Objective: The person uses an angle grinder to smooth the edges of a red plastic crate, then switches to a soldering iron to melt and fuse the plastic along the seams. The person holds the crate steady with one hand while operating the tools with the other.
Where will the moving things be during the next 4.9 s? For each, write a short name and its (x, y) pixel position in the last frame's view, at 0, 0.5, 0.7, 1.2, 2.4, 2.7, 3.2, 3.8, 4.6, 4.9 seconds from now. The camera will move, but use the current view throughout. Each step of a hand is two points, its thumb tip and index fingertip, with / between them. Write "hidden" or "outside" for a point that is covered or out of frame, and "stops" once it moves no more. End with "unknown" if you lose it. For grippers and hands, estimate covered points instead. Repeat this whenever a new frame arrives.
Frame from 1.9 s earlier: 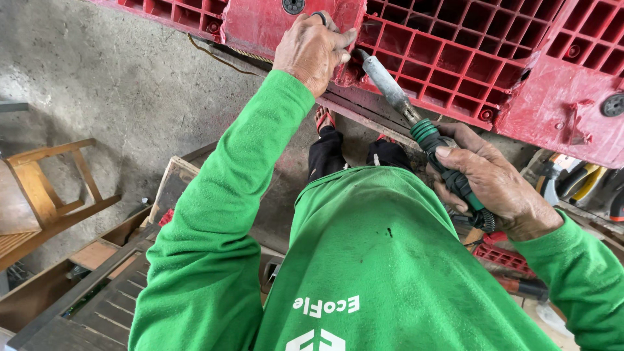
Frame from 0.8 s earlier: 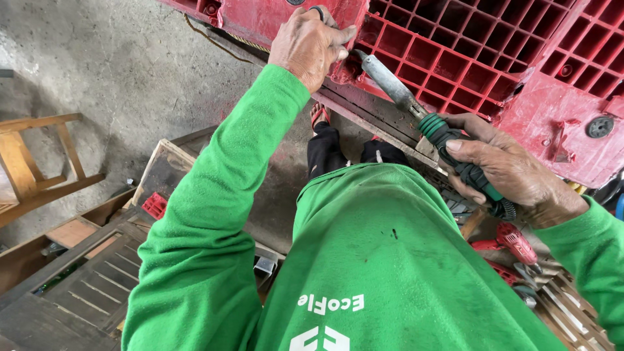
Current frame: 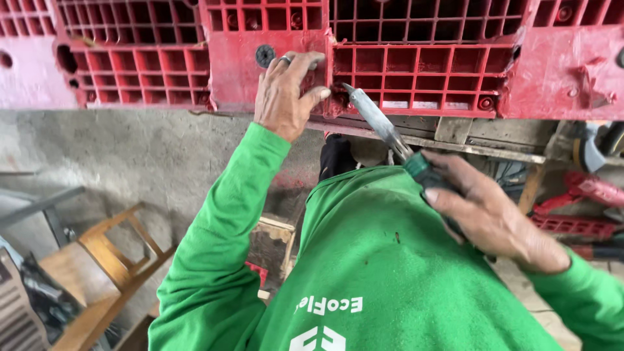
soldering iron with green and black handle: (414, 164) (408, 194) (403, 189) (395, 185) (391, 184) (390, 181) (392, 179) (397, 179) stops
left hand: (330, 95)/(324, 57) (353, 96)/(352, 60) (349, 97)/(351, 70) (345, 90)/(349, 67) (334, 81)/(319, 82) (330, 83)/(314, 85) (326, 83)/(313, 78) (326, 82)/(313, 76) (328, 77)/(317, 77) (328, 78)/(315, 76)
right hand: (428, 195)/(420, 159) (417, 228)/(415, 190) (410, 221)/(409, 184) (402, 217)/(401, 180) (402, 212)/(393, 180) (402, 209)/(391, 177) (404, 207)/(392, 175) (411, 206)/(396, 175) stops

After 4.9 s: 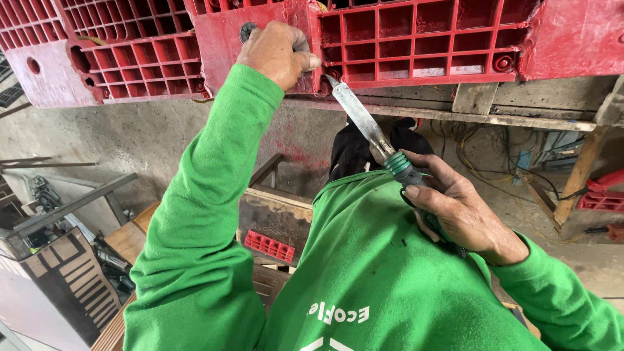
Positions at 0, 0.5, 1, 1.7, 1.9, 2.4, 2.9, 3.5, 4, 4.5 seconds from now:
soldering iron with green and black handle: (396, 163) (400, 168) (398, 175) (386, 175) (387, 178) (384, 180) (381, 178) (379, 181) (382, 184) (395, 183)
left hand: (316, 61)/(303, 61) (317, 58)/(303, 60) (325, 53)/(313, 52) (337, 35)/(313, 9) (335, 30)/outside (332, 40)/(328, 27) (333, 40)/(329, 25) (335, 40)/(330, 25) (335, 42)/(331, 27) (330, 43)/(327, 30)
right hand: (410, 193)/(397, 159) (414, 199)/(403, 162) (404, 209)/(400, 171) (388, 209)/(393, 171) (389, 213)/(395, 175) (386, 212)/(393, 175) (379, 211)/(388, 175) (378, 213)/(389, 178) (380, 216)/(391, 180) (392, 213)/(407, 172)

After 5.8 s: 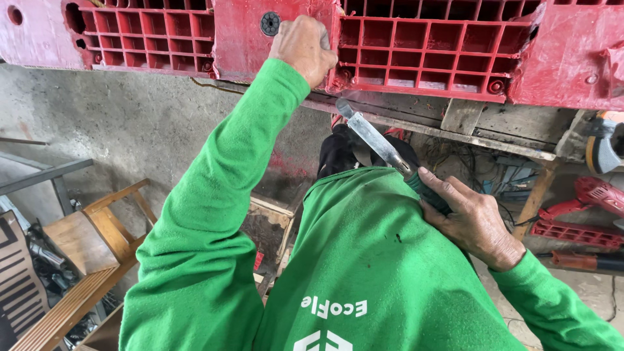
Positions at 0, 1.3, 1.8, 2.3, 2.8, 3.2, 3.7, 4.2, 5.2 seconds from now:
soldering iron with green and black handle: (413, 180) (422, 156) (421, 152) (422, 198) (379, 203) (373, 185) (391, 184) (405, 186) (418, 186)
left hand: (328, 54)/(321, 52) (339, 71)/(331, 61) (340, 74)/(328, 66) (341, 73)/(334, 44) (344, 70)/(345, 57) (340, 63)/(342, 50) (343, 70)/(344, 49) (343, 74)/(343, 60) (349, 82)/(347, 69)
right hand: (422, 208)/(422, 167) (441, 185)/(426, 149) (439, 174)/(422, 139) (423, 225)/(426, 185) (390, 226)/(360, 207) (395, 200)/(355, 190) (413, 193)/(396, 211) (432, 191)/(420, 231) (451, 190)/(445, 229)

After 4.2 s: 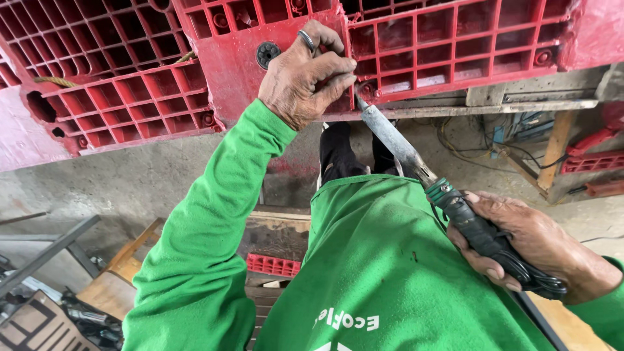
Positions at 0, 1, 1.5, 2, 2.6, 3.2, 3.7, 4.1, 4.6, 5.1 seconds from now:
soldering iron with green and black handle: (439, 190) (453, 187) (437, 197) (411, 204) (381, 206) (410, 202) (424, 196) (428, 185) (425, 179) (424, 191)
left hand: (352, 82)/(350, 68) (361, 90)/(356, 76) (358, 84)/(352, 71) (354, 78)/(349, 66) (342, 66)/(334, 57) (347, 72)/(340, 61) (341, 78)/(340, 65) (338, 85)/(339, 73) (338, 88)/(339, 75) (337, 90)/(340, 76)
right hand: (472, 193)/(463, 238) (494, 190)/(491, 231) (470, 198)/(465, 245) (432, 210)/(418, 243) (403, 215)/(379, 226) (435, 208)/(422, 235) (460, 202)/(452, 236) (461, 187)/(458, 227) (459, 179)/(460, 227) (454, 193)/(446, 225)

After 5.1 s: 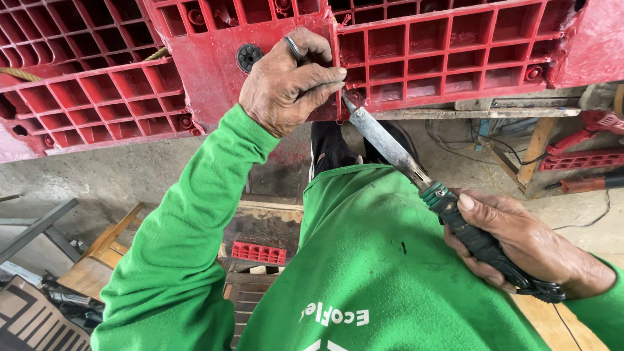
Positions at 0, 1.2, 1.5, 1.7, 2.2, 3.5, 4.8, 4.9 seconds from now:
soldering iron with green and black handle: (434, 194) (433, 200) (433, 192) (432, 192) (435, 192) (421, 203) (406, 209) (402, 209)
left hand: (338, 90)/(341, 75) (335, 84)/(334, 68) (336, 81)/(335, 61) (337, 82)/(336, 62) (335, 91)/(333, 71) (331, 82)/(326, 66) (331, 90)/(325, 77) (330, 92)/(326, 76)
right hand: (468, 198)/(458, 230) (460, 212)/(434, 206) (459, 201)/(447, 219) (462, 200)/(445, 219) (470, 191)/(472, 237) (452, 205)/(441, 242) (441, 211)/(407, 232) (437, 214)/(396, 214)

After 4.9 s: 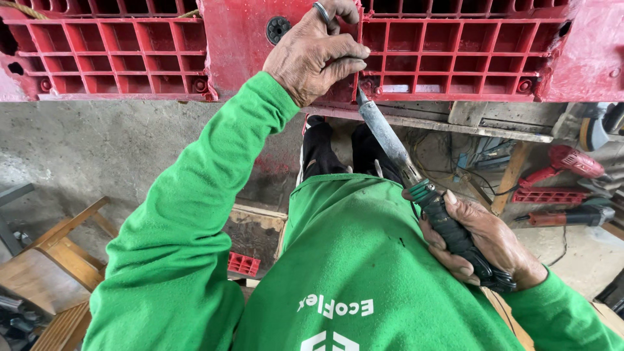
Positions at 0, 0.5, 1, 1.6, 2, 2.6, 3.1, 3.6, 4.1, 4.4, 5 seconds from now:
soldering iron with green and black handle: (421, 190) (421, 180) (418, 184) (398, 180) (375, 183) (393, 186) (405, 160) (415, 145) (418, 121) (427, 143) (353, 201)
left hand: (362, 71)/(362, 53) (361, 56)/(358, 39) (362, 56)/(356, 42) (358, 36)/(352, 23) (351, 33)/(345, 20) (351, 34)/(345, 19) (320, 35)/(321, 20) (313, 40)/(319, 25) (313, 34)/(318, 17) (306, 23)/outside outside
right hand: (458, 193)/(414, 197) (453, 178)/(417, 204) (457, 191)/(427, 214) (428, 192)/(398, 216) (400, 192)/(364, 193) (420, 199)/(390, 208) (425, 158)/(415, 197) (442, 144)/(436, 183) (453, 117)/(454, 173) (456, 155)/(438, 168) (340, 221)/(352, 191)

